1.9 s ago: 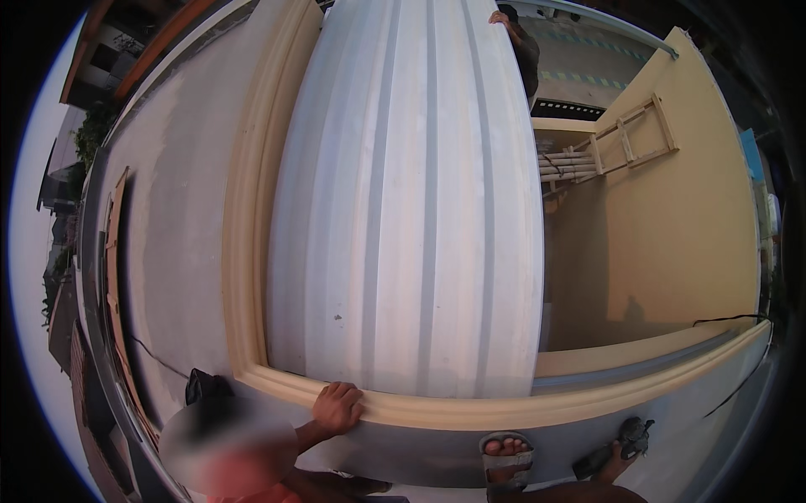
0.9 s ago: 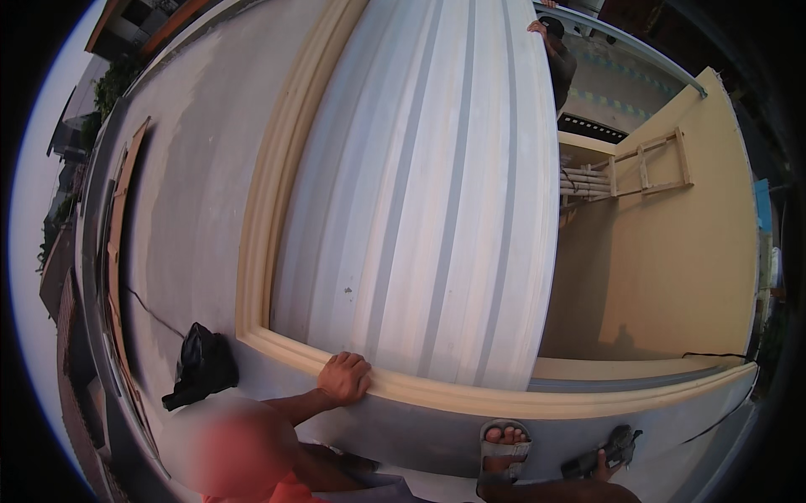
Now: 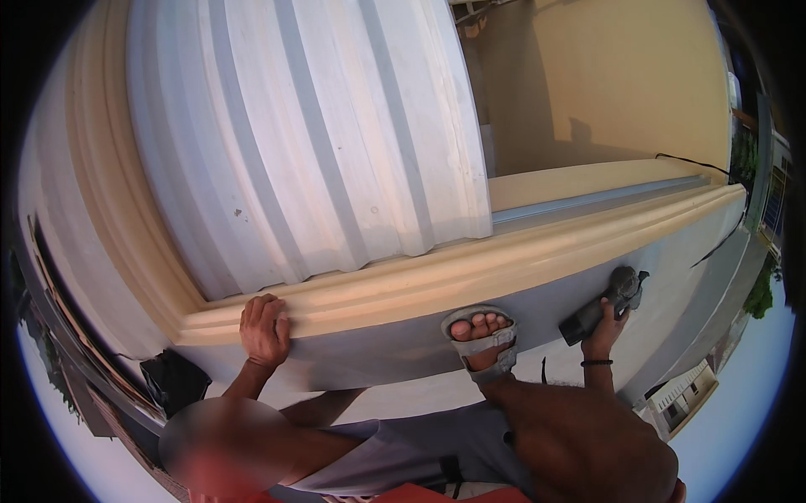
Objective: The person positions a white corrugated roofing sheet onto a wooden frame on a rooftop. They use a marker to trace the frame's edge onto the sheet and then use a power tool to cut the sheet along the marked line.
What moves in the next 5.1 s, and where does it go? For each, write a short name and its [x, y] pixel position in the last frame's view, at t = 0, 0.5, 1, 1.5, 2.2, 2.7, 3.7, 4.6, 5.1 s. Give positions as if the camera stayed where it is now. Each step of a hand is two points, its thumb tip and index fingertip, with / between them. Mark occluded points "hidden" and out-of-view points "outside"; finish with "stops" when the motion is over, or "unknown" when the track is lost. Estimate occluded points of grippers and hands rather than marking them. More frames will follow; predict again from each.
dark angle grinder: [602, 306] [602, 306] [603, 303] [631, 276] stops
right hand: [604, 300]/[624, 296] [606, 299]/[618, 292] [612, 297]/[615, 288] [621, 314]/[609, 319] [537, 228]/[537, 198] [534, 244]/[529, 221] [472, 153]/[487, 133] [496, 231]/[501, 221] [496, 229]/[497, 217]

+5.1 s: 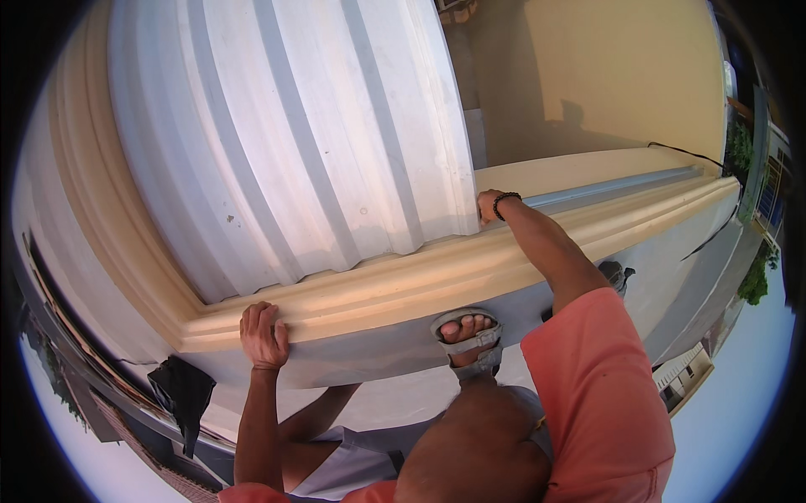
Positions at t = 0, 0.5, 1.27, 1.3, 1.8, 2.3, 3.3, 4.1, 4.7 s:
white corrugated roofing sheet: [283, 101] [288, 103] [242, 46] [238, 50] [223, 43] [223, 43] [296, 142] [296, 156] [302, 153]
left hand: [280, 324]/[275, 309] [280, 322]/[274, 308] [287, 321]/[279, 309] [288, 320]/[280, 308] [286, 310]/[278, 298] [224, 338]/[209, 333] [217, 345]/[212, 335] stops
right hand: [484, 224]/[485, 212] [495, 233]/[482, 235] [472, 217]/[471, 219] [471, 210]/[469, 211] [484, 168]/[479, 162] [477, 203]/[473, 207] [468, 138]/[489, 122] [468, 143]/[496, 127] [459, 145]/[487, 130]

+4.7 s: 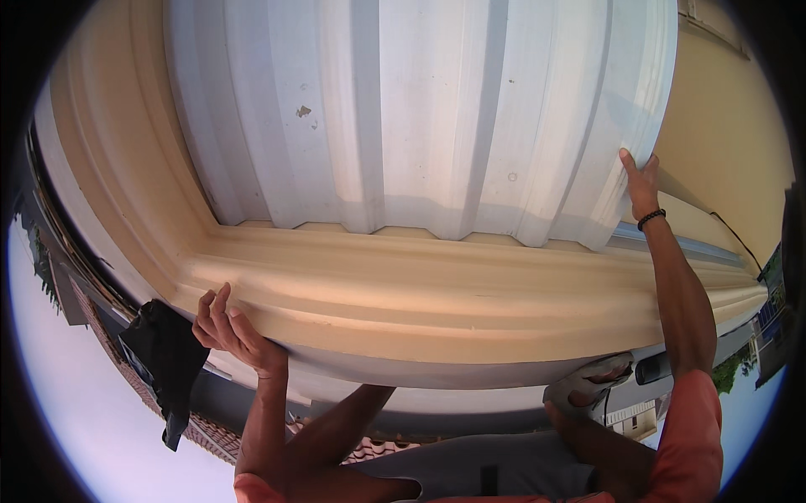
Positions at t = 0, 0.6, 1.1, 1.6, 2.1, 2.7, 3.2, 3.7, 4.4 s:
white corrugated roofing sheet: [422, 63] [442, 54] [426, 17] [422, 55] [430, 48] outside outside outside [421, 40]
left hand: [233, 309]/[226, 286] [224, 310]/[219, 283] [242, 308]/[237, 284] [240, 309]/[234, 287] [230, 310]/[226, 285] [250, 291]/[244, 277] [252, 292]/[247, 278] [246, 293]/[241, 276] [234, 303]/[231, 281]
right hand: [622, 150]/[643, 147] [618, 150]/[629, 154] [652, 124]/[651, 124] [644, 100]/[648, 108] [640, 97]/[639, 101] [626, 96]/[639, 109] [625, 93]/[641, 106] [623, 115]/[640, 109] [623, 124]/[649, 120]

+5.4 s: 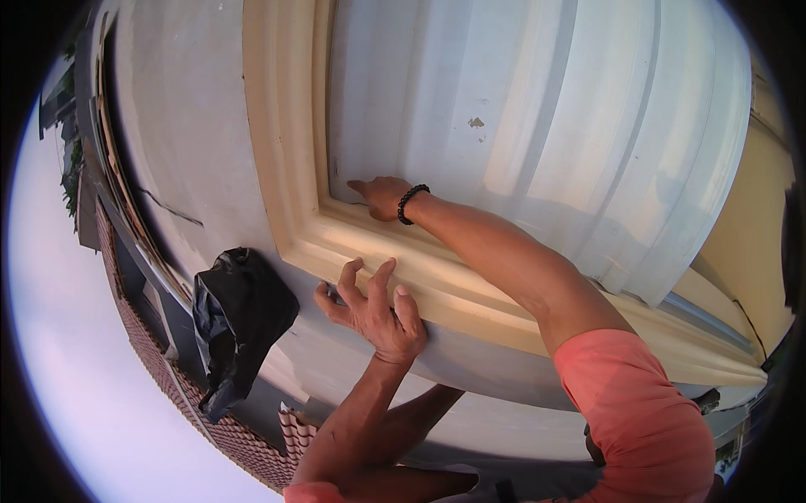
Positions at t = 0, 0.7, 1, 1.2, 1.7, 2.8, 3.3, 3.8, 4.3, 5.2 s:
white corrugated roofing sheet: [554, 82] [554, 82] [554, 82] [554, 82] [554, 82] [560, 9] outside [570, 6] [556, 58] [572, 102]
small thin marker: [338, 166] [338, 166] [361, 184] [370, 179] [527, 192] hidden hidden hidden hidden hidden
left hand: [402, 289]/[387, 264] [408, 290]/[395, 267] [407, 289]/[393, 266] [404, 290]/[391, 265] [388, 286]/[377, 262] [386, 283]/[379, 263] [392, 271]/[385, 254] [388, 271]/[381, 251] [387, 277]/[383, 257] [370, 282]/[364, 256]
right hand: [375, 205]/[357, 185] [354, 195]/[338, 184] [373, 194]/[364, 184] [385, 189]/[371, 180] [536, 201]/[524, 191] [657, 271]/[667, 258] [656, 264]/[663, 257] [657, 266]/[663, 262] [662, 272]/[668, 264] [683, 234]/[683, 233]

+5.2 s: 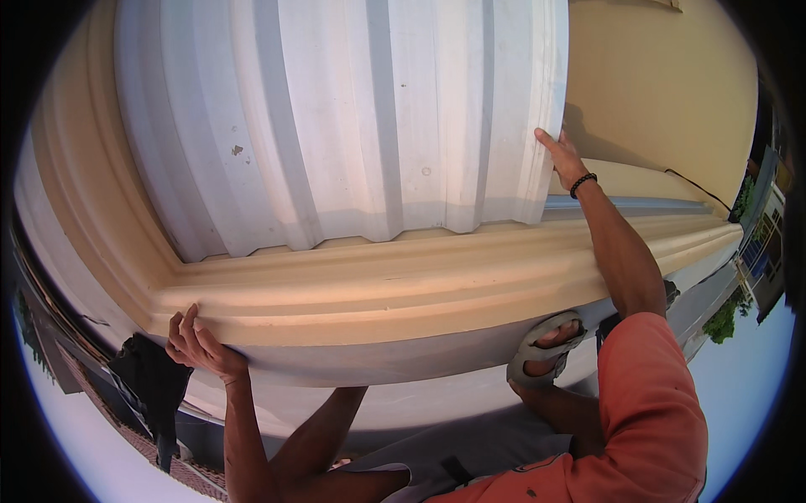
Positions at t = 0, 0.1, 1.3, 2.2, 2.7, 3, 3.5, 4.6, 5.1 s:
white corrugated roofing sheet: [340, 69] [341, 71] [342, 96] [393, 97] stops
small thin marker: hidden hidden hidden [535, 211] [536, 218] [540, 221] [545, 222] [547, 224] [552, 227]
left hand: [196, 327]/[194, 307] [197, 327]/[194, 307] [198, 333]/[194, 313] [184, 331]/[179, 307] [186, 338]/[180, 314] [211, 338]/[189, 317] [229, 340]/[192, 322] stops
right hand: [536, 131]/[545, 129] [537, 131]/[547, 131] [546, 117]/[559, 99] [533, 222]/[530, 217] [536, 232]/[536, 227] [533, 236]/[533, 230] [537, 236]/[538, 228] [563, 233]/[536, 236] [558, 229]/[542, 236]

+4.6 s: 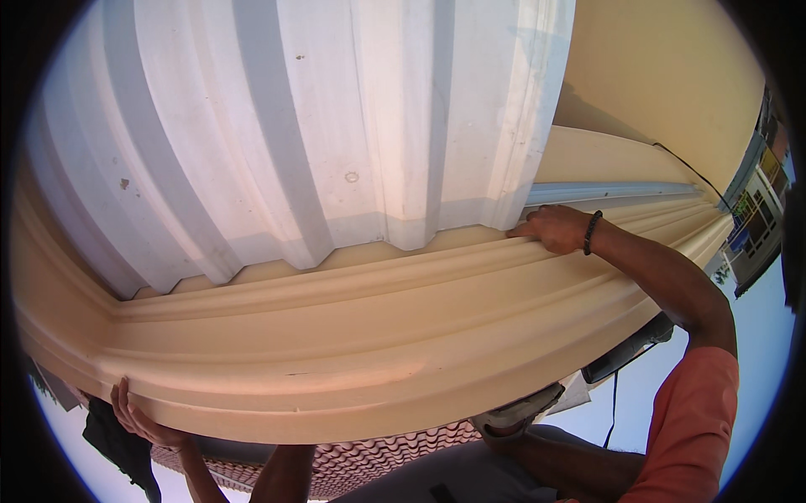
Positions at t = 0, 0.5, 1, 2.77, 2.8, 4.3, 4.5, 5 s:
small thin marker: [525, 221] [531, 226] [530, 225] [524, 225] [524, 224] [533, 197] [537, 195] hidden
left hand: [159, 406]/[125, 400] [164, 405]/[126, 402] [163, 404]/[125, 402] [154, 400]/[129, 391] [153, 400]/[130, 391] [146, 398]/[125, 392] [142, 397]/[125, 386] [139, 402]/[130, 385]
right hand: [545, 235]/[511, 236] [539, 230]/[518, 236] [530, 230]/[519, 234] [526, 229]/[519, 234] [525, 228]/[519, 232] [517, 202]/[516, 188] [530, 207]/[535, 195] [367, 258]/[362, 256]

